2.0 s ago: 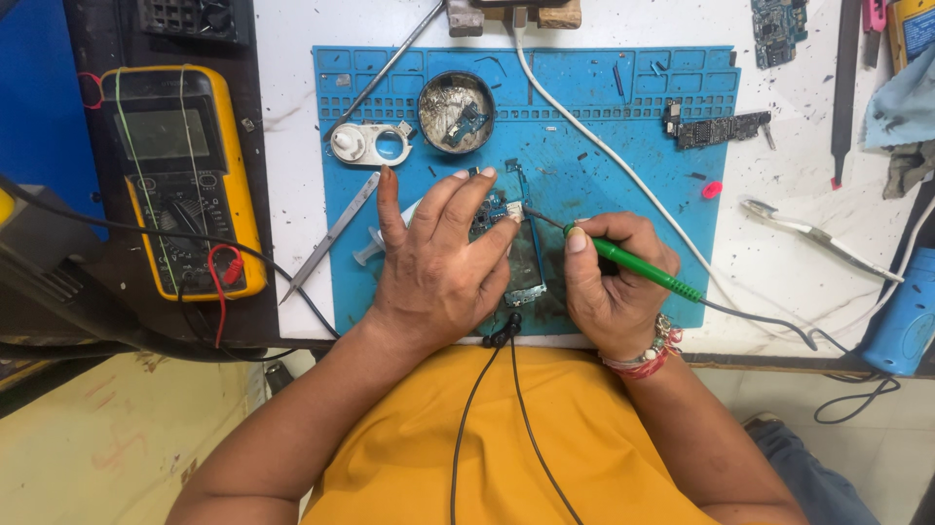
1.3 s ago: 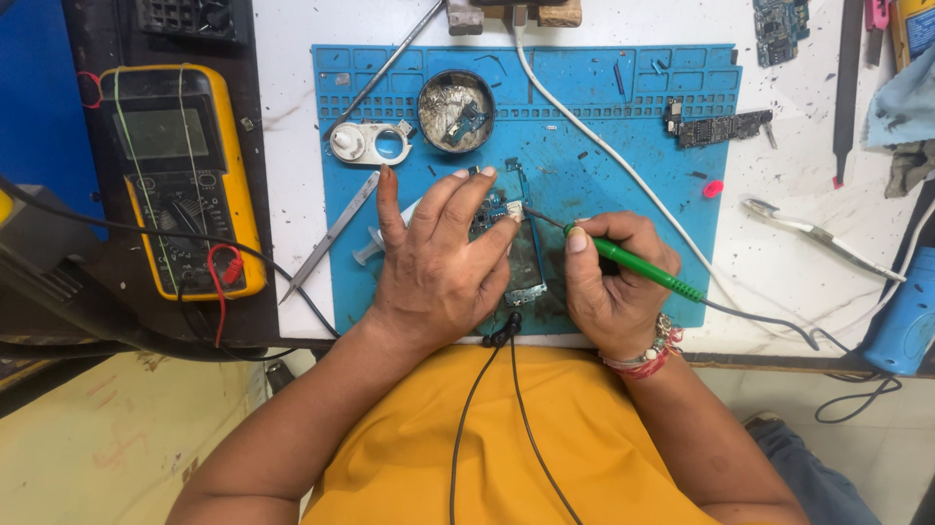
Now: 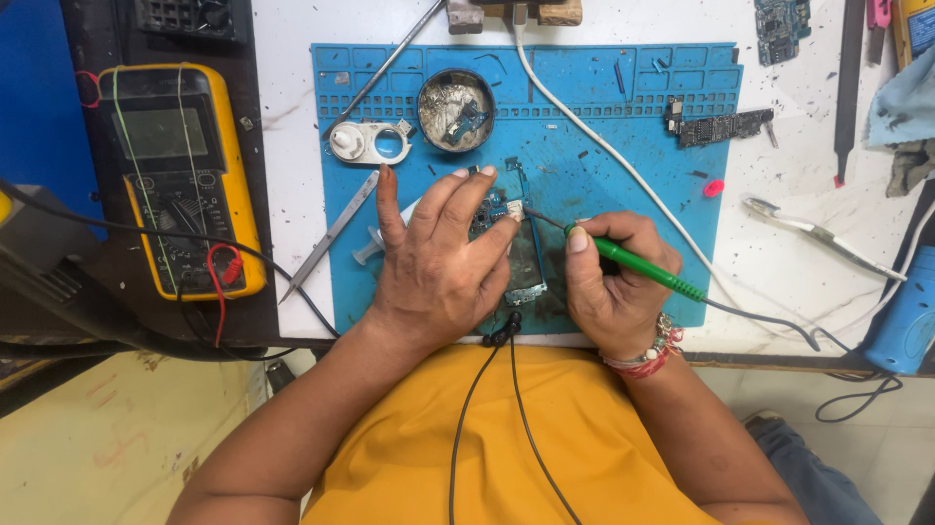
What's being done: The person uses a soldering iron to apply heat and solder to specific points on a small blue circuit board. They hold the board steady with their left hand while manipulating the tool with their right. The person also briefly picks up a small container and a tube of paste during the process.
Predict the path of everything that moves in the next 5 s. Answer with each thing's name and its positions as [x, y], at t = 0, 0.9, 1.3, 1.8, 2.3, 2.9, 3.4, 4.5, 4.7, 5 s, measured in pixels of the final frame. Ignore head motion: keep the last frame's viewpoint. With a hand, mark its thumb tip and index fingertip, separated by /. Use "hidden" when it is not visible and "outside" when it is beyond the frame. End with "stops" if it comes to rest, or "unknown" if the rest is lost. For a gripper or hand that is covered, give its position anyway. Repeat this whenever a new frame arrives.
green soldering iron: [621, 257] [621, 256] [621, 257] [621, 256] [621, 258] [621, 257] [621, 258] [637, 259] [643, 249] [663, 253]
blue circuit board: [504, 222] [502, 221] [504, 221] [503, 220] [503, 220] [503, 220] [503, 220] [500, 218] [510, 223] [514, 239]
left hand: [507, 249]/[510, 226] [507, 250]/[510, 226] [507, 250]/[510, 224] [507, 250]/[510, 224] [507, 249]/[510, 223] [507, 250]/[509, 224] [506, 250]/[509, 224] [503, 244]/[510, 209] [497, 243]/[499, 187] [493, 262]/[506, 198]
right hand: [580, 228]/[589, 227] [579, 227]/[589, 229] [580, 228]/[589, 230] [579, 229]/[589, 230] [579, 228]/[589, 231] [580, 228]/[589, 233] [581, 230]/[589, 232] [599, 230]/[608, 227] [613, 227]/[626, 215] [636, 234]/[650, 210]

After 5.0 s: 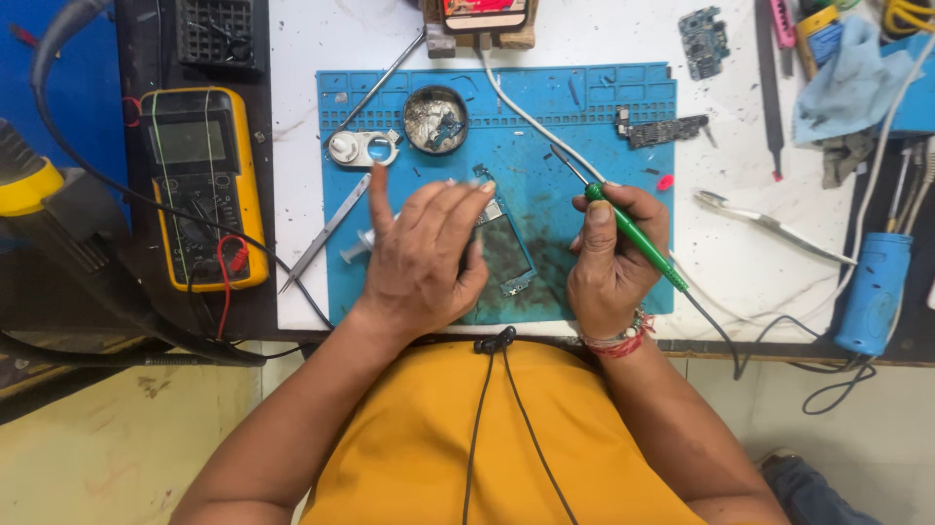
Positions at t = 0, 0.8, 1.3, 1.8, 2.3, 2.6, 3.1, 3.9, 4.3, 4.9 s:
green soldering iron: [625, 225] [649, 232] [641, 226] [628, 221] [619, 235] [596, 235] [574, 228] stops
blue circuit board: [495, 222] [483, 258] [492, 252] [498, 218] [498, 209] [505, 207] [496, 205] stops
round metal solder tin: [434, 120] [434, 120] [434, 120] [415, 110] [415, 96] stops
white flux paste syringe: [373, 238] [354, 257] [350, 260] [346, 248] stops
left hand: [478, 246]/[486, 183] [491, 290]/[470, 206] [498, 297]/[479, 214] [510, 261]/[479, 203] [496, 255]/[472, 199] [489, 251]/[463, 220] [490, 252]/[471, 216] stops
right hand: [600, 208]/[611, 189] [627, 211]/[629, 193] [621, 211]/[625, 191] [608, 205]/[607, 195] [591, 216]/[592, 218] [561, 213]/[566, 213] [537, 209]/[544, 211] stops

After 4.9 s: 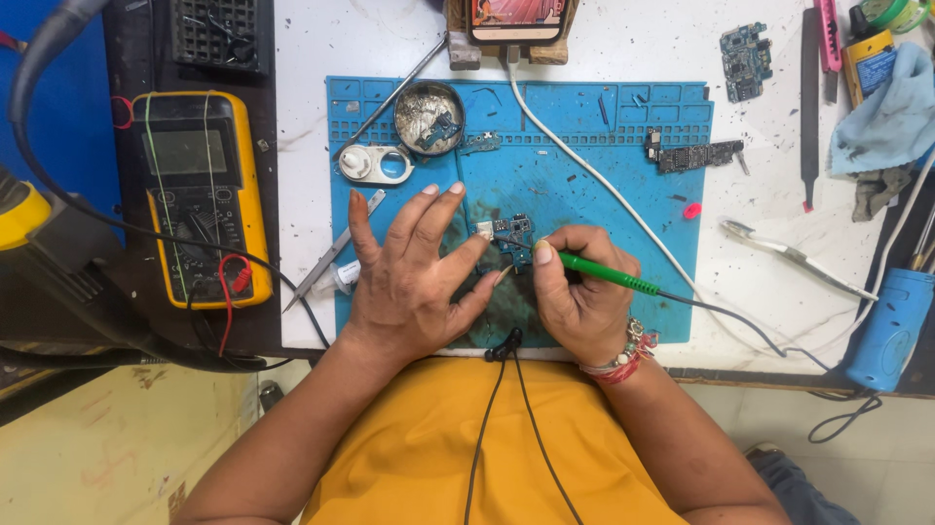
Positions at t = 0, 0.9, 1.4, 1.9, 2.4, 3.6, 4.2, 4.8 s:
green soldering iron: [581, 264] [583, 264] [582, 264] [582, 265] [581, 264] [579, 265] [579, 269] [566, 283]
right hand: [544, 242]/[552, 244] [543, 241]/[553, 245] [544, 240]/[554, 244] [544, 242]/[554, 246] [545, 242]/[555, 246] [541, 243]/[551, 247] [541, 247]/[551, 248] [528, 254]/[538, 257]

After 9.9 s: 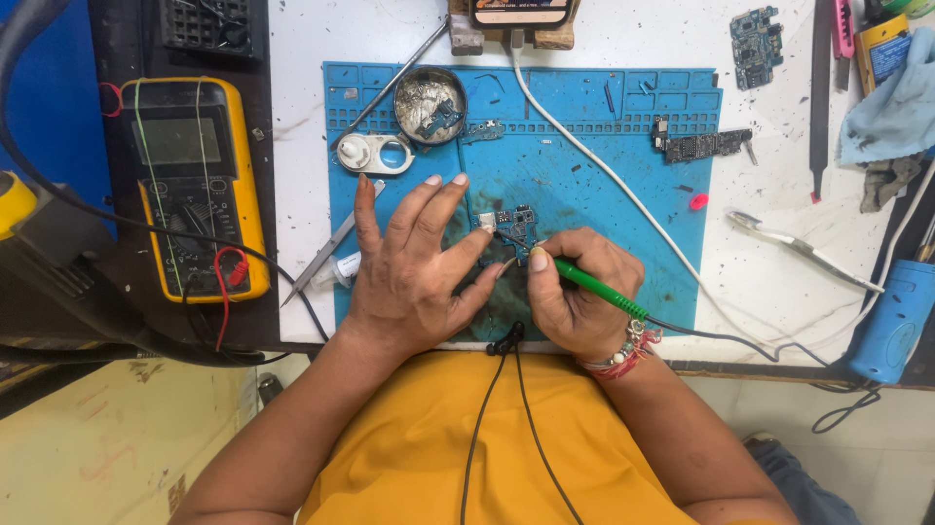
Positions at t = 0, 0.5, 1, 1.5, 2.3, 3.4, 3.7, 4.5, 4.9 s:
green soldering iron: [579, 276] [579, 275] [580, 274] [580, 273] [580, 271] [602, 277] [616, 252] [627, 249] [635, 249]
left hand: [501, 271]/[484, 238] [501, 271]/[484, 237] [502, 271]/[485, 236] [501, 270]/[485, 235] [501, 269]/[485, 236] [503, 268]/[485, 236] [501, 266]/[493, 236] [484, 254]/[454, 266] [468, 242]/[443, 252]
right hand: [540, 247]/[550, 252] [541, 247]/[551, 252] [542, 246]/[551, 250] [542, 244]/[550, 247] [543, 245]/[552, 247] [558, 244]/[566, 251] [583, 228]/[587, 223] [600, 228]/[606, 218] [609, 229]/[613, 215]

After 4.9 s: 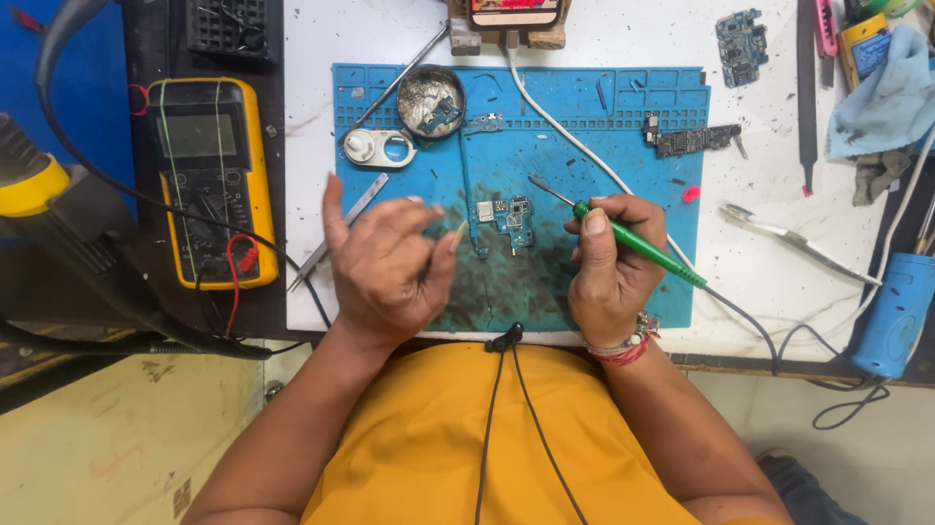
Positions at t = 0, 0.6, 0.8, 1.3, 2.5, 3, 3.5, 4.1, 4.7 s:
green soldering iron: [624, 236] [625, 258] [622, 252] [604, 270] stops
left hand: [463, 232]/[440, 243] [517, 267]/[513, 220] [519, 259]/[520, 218] [500, 256]/[500, 230] stops
right hand: [597, 217]/[602, 204] [599, 233]/[607, 226] [594, 230]/[603, 222] [570, 243]/[581, 242] [561, 243]/[575, 241] stops

